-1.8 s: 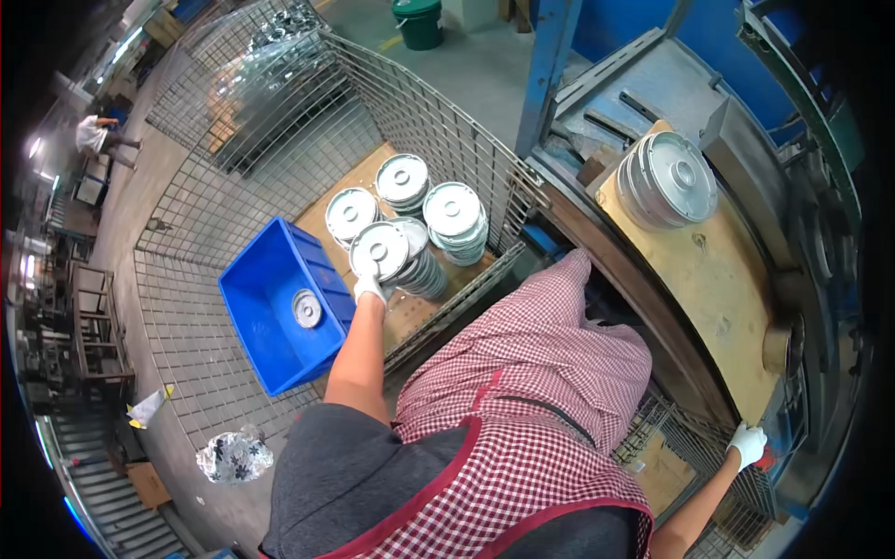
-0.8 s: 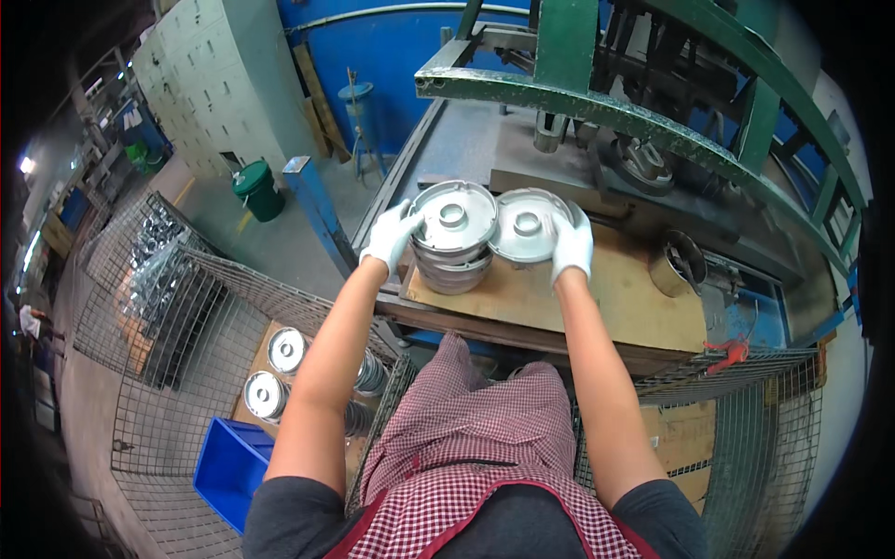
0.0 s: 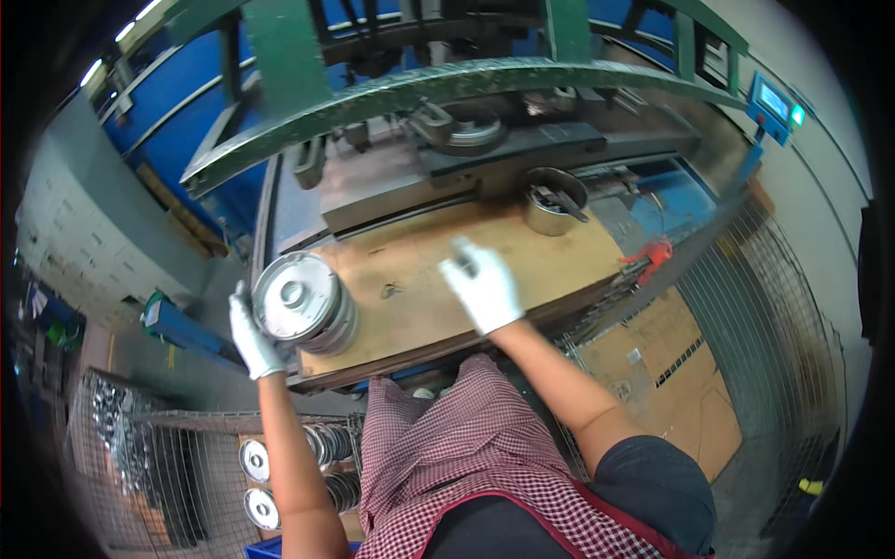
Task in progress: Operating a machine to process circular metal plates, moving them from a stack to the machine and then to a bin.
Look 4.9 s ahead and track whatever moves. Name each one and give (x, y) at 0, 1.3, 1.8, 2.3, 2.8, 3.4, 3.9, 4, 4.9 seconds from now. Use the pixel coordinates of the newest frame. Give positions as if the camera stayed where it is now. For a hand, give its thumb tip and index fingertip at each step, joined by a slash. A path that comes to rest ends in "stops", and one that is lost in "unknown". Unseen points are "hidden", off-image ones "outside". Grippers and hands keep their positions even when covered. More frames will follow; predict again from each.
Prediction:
small dark-handled brush: (561, 204) (479, 133) (440, 112) (374, 153) (551, 181) (567, 203) stops
left hand: (234, 295)/(243, 279) (303, 237)/(295, 256) (307, 234)/(299, 255) (305, 237)/(297, 252) (299, 232)/(290, 251) (292, 232)/(281, 242) (281, 228)/(271, 239) (280, 227)/(272, 238) (387, 289)/(379, 261)
right hand: (447, 264)/(463, 242) (469, 129)/(480, 127) (458, 119)/(464, 116) (376, 152)/(381, 155) (563, 190)/(569, 185) (584, 215)/(597, 196) (608, 239)/(611, 240) (608, 241)/(611, 241) (633, 249)/(647, 252)

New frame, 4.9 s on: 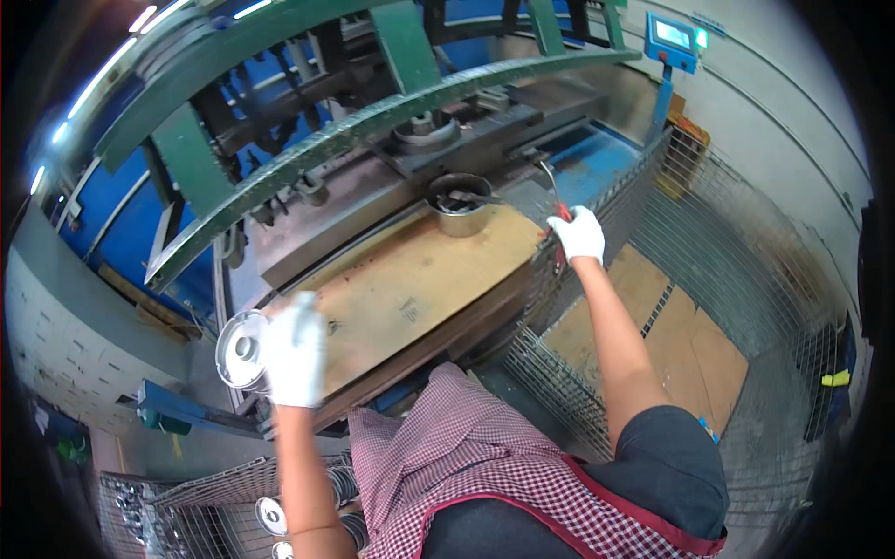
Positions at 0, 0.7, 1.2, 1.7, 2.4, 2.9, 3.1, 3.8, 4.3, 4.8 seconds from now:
round silver metal plate: (424, 129) (424, 129) (424, 129) (424, 129) (424, 129) (424, 129) (424, 129) (424, 129) (284, 227) (357, 338)
red air blow gun: (564, 219) (513, 333) (485, 420) (524, 386) (415, 170) (373, 189) (459, 185) (567, 225) stops
left hand: (310, 329)/(298, 307) (526, 358)/(508, 348) (485, 453)/(506, 431) (527, 406)/(519, 373) (254, 310)/(230, 298) (253, 318)/(238, 313) (253, 320)/(239, 316) (255, 321)/(241, 316) (207, 332)/(201, 327) (279, 347)/(266, 344)
right hand: (542, 223)/(559, 221) (587, 272)/(594, 268) (594, 286)/(591, 281) (560, 298)/(562, 275) (414, 189)/(434, 180) (370, 206)/(395, 197) (448, 200)/(467, 189) (386, 234)/(387, 222) (289, 233)/(300, 224) (403, 334)/(410, 319)

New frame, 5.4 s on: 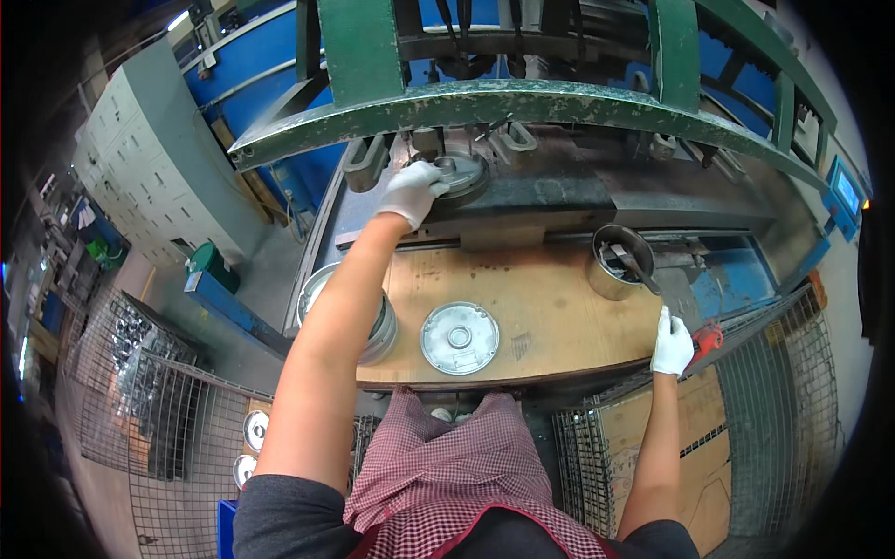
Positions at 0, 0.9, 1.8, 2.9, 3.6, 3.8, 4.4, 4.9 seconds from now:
round silver metal plate: (459, 338) (462, 340) (460, 334) (437, 407) (415, 452) (377, 465) (245, 557) outside
red air blow gun: (706, 340) (709, 336) (485, 337) (718, 329) (706, 339) stops
left hand: (446, 187)/(440, 181) (465, 344)/(460, 317) (463, 374)/(436, 355) (438, 461)/(410, 417) (414, 506)/(385, 450) (393, 511)/(362, 461) (263, 550)/(277, 548) (320, 444)/(313, 435)
right hand: (664, 309)/(667, 321) (700, 332)/(706, 347) (486, 349)/(515, 335) (701, 316)/(717, 323) (662, 325)/(671, 323) (655, 319)/(665, 315) (669, 294)/(686, 294) (674, 311)/(690, 312)

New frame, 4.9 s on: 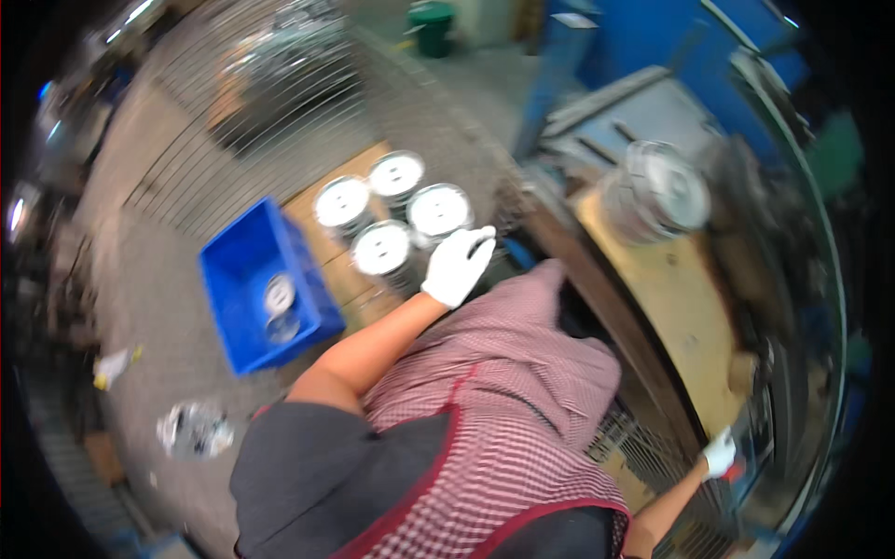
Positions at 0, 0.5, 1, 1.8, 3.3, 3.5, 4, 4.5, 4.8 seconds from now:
round silver metal plate: (671, 186) (654, 171) (661, 169) (676, 190) stops
small dark-handled brush: (752, 371) (752, 371) (752, 371) (760, 366) (828, 330) (808, 385) (767, 366) (756, 375) (756, 375)
left hand: (491, 248)/(490, 234) (668, 139)/(662, 120) (634, 138)/(624, 132) (686, 163)/(661, 155) (688, 165)/(662, 163) (690, 163)/(663, 158) (690, 165)/(665, 162) (691, 165)/(664, 161) (688, 161)/(660, 154)
right hand: (729, 425)/(728, 438) (725, 418)/(718, 433) (725, 421)/(716, 436) (757, 379)/(764, 377) (819, 337)/(817, 348) (804, 377)/(800, 389) (766, 378)/(767, 383) (733, 415)/(722, 424) (735, 415)/(723, 424)

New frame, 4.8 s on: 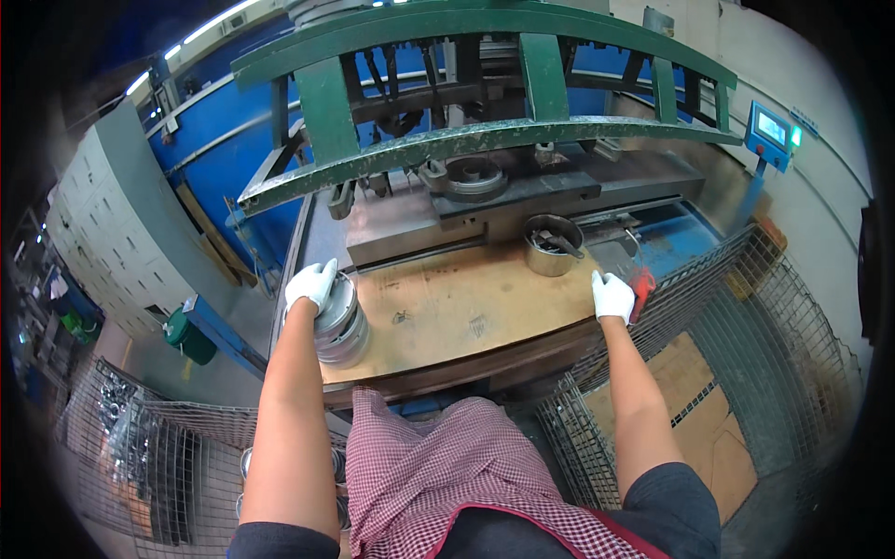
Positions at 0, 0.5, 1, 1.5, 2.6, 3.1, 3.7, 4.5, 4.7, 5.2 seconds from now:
small dark-handled brush: (562, 243) (562, 243) (562, 243) (562, 243) (562, 243) (562, 243) (564, 238) (488, 175) (461, 171) (445, 173)
right hand: (596, 273)/(602, 286) (594, 281)/(602, 295) (603, 276)/(610, 286) (602, 277)/(610, 287) (603, 276)/(611, 286) (604, 278)/(611, 286) (571, 247)/(583, 241) (504, 187)/(514, 184) (456, 177)/(466, 172) (451, 175)/(461, 174)

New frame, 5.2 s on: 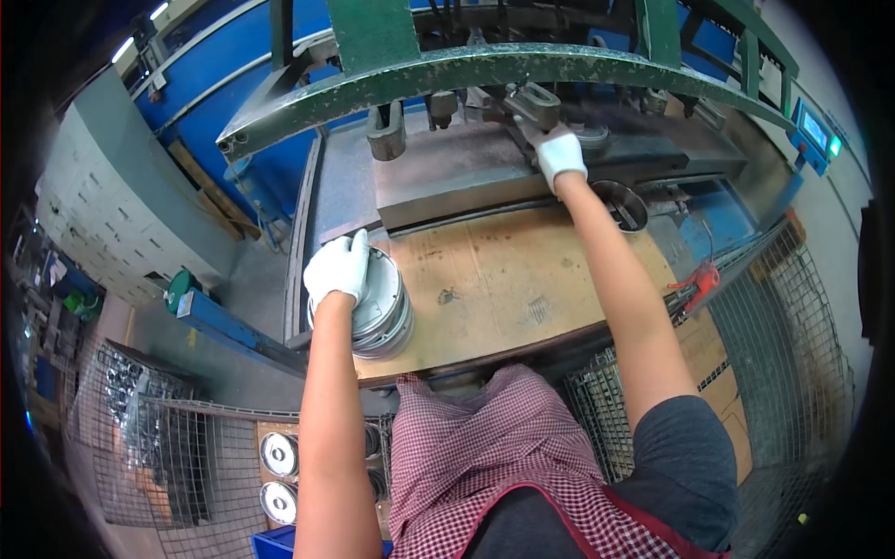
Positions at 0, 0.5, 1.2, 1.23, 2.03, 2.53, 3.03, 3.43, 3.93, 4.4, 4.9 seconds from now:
small dark-handled brush: (512, 120) (430, 123) (632, 212) (629, 212) hidden hidden hidden hidden (641, 215) stops
red air blow gun: (703, 279) (703, 279) (703, 279) (703, 279) (703, 279) (703, 279) (703, 279) (703, 279) (703, 279) (711, 278) (680, 169)
left hand: (361, 234)/(352, 252) (364, 234)/(356, 251) (357, 233)/(346, 243) (358, 233)/(348, 243) (372, 223)/(360, 225) (374, 216)/(369, 232) (349, 213)/(348, 219) (376, 221)/(374, 238) (348, 225)/(340, 233) (350, 224)/(340, 237) (351, 230)/(342, 242)
right hand: (523, 124)/(530, 123) (438, 125)/(441, 128) (645, 206)/(650, 205) (641, 209)/(645, 207) (683, 248)/(688, 238) (679, 227)/(689, 227) unknown

